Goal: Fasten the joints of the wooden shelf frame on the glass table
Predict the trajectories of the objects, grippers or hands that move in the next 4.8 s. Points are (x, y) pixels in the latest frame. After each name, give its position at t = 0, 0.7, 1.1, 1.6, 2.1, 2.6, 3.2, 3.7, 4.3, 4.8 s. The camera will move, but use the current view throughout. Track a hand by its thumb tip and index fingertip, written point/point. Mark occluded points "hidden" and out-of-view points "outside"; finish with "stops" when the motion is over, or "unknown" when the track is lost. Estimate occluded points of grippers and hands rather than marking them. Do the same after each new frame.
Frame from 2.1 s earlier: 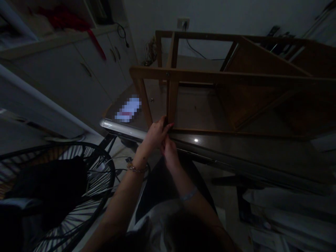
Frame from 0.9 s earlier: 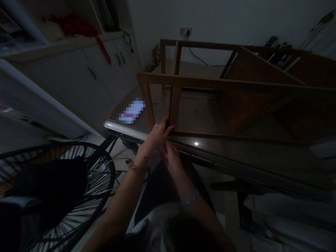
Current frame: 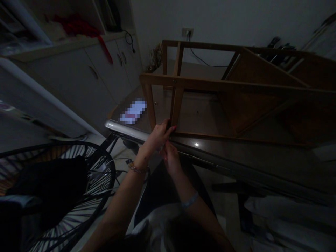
right hand: (167, 139)/(165, 151) (165, 145)/(162, 146) (165, 145)/(161, 146) (167, 142)/(164, 146) (166, 142)/(168, 147) (167, 144)/(167, 145) (169, 143)/(168, 144) (168, 144)/(166, 144) (169, 145)/(170, 138) (170, 143)/(171, 138)

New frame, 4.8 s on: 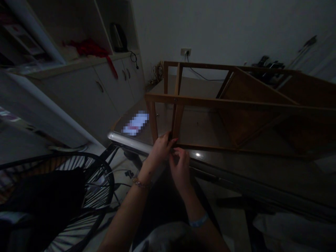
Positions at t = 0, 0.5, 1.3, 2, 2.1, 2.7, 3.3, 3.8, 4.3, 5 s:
right hand: (172, 155)/(173, 150) (170, 155)/(170, 155) (170, 156)/(170, 157) (170, 156)/(170, 155) (170, 156)/(170, 156) (169, 155)/(169, 154) (169, 157)/(166, 155) stops

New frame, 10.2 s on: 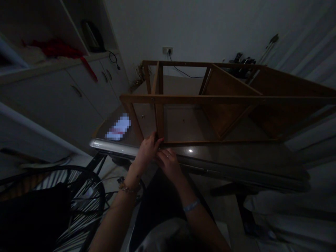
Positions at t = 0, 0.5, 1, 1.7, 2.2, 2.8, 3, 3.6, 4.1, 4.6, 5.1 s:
right hand: (155, 158)/(153, 155) (156, 157)/(154, 156) (155, 157)/(154, 158) (154, 157)/(154, 159) (153, 157)/(154, 157) (155, 157)/(155, 154) (155, 157)/(156, 153) (156, 156)/(154, 154) (157, 155)/(154, 153) (158, 154)/(160, 149) (159, 154)/(161, 158)

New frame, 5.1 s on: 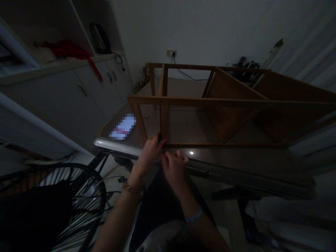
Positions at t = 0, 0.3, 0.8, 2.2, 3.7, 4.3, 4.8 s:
left hand: (164, 140)/(163, 136) (165, 141)/(163, 137) (165, 141)/(164, 135) (160, 147)/(163, 137) (162, 180)/(162, 174) unknown
right hand: (162, 155)/(164, 159) (162, 155)/(162, 158) (162, 155)/(162, 155) (160, 156)/(159, 157) (158, 157)/(157, 158) stops

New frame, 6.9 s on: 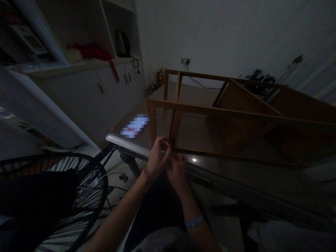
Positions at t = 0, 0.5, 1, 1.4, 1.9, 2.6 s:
left hand: (170, 147)/(169, 141) (164, 145)/(167, 148) (167, 147)/(165, 139) (161, 149)/(163, 145) (170, 143)/(170, 134) (178, 138)/(172, 128)

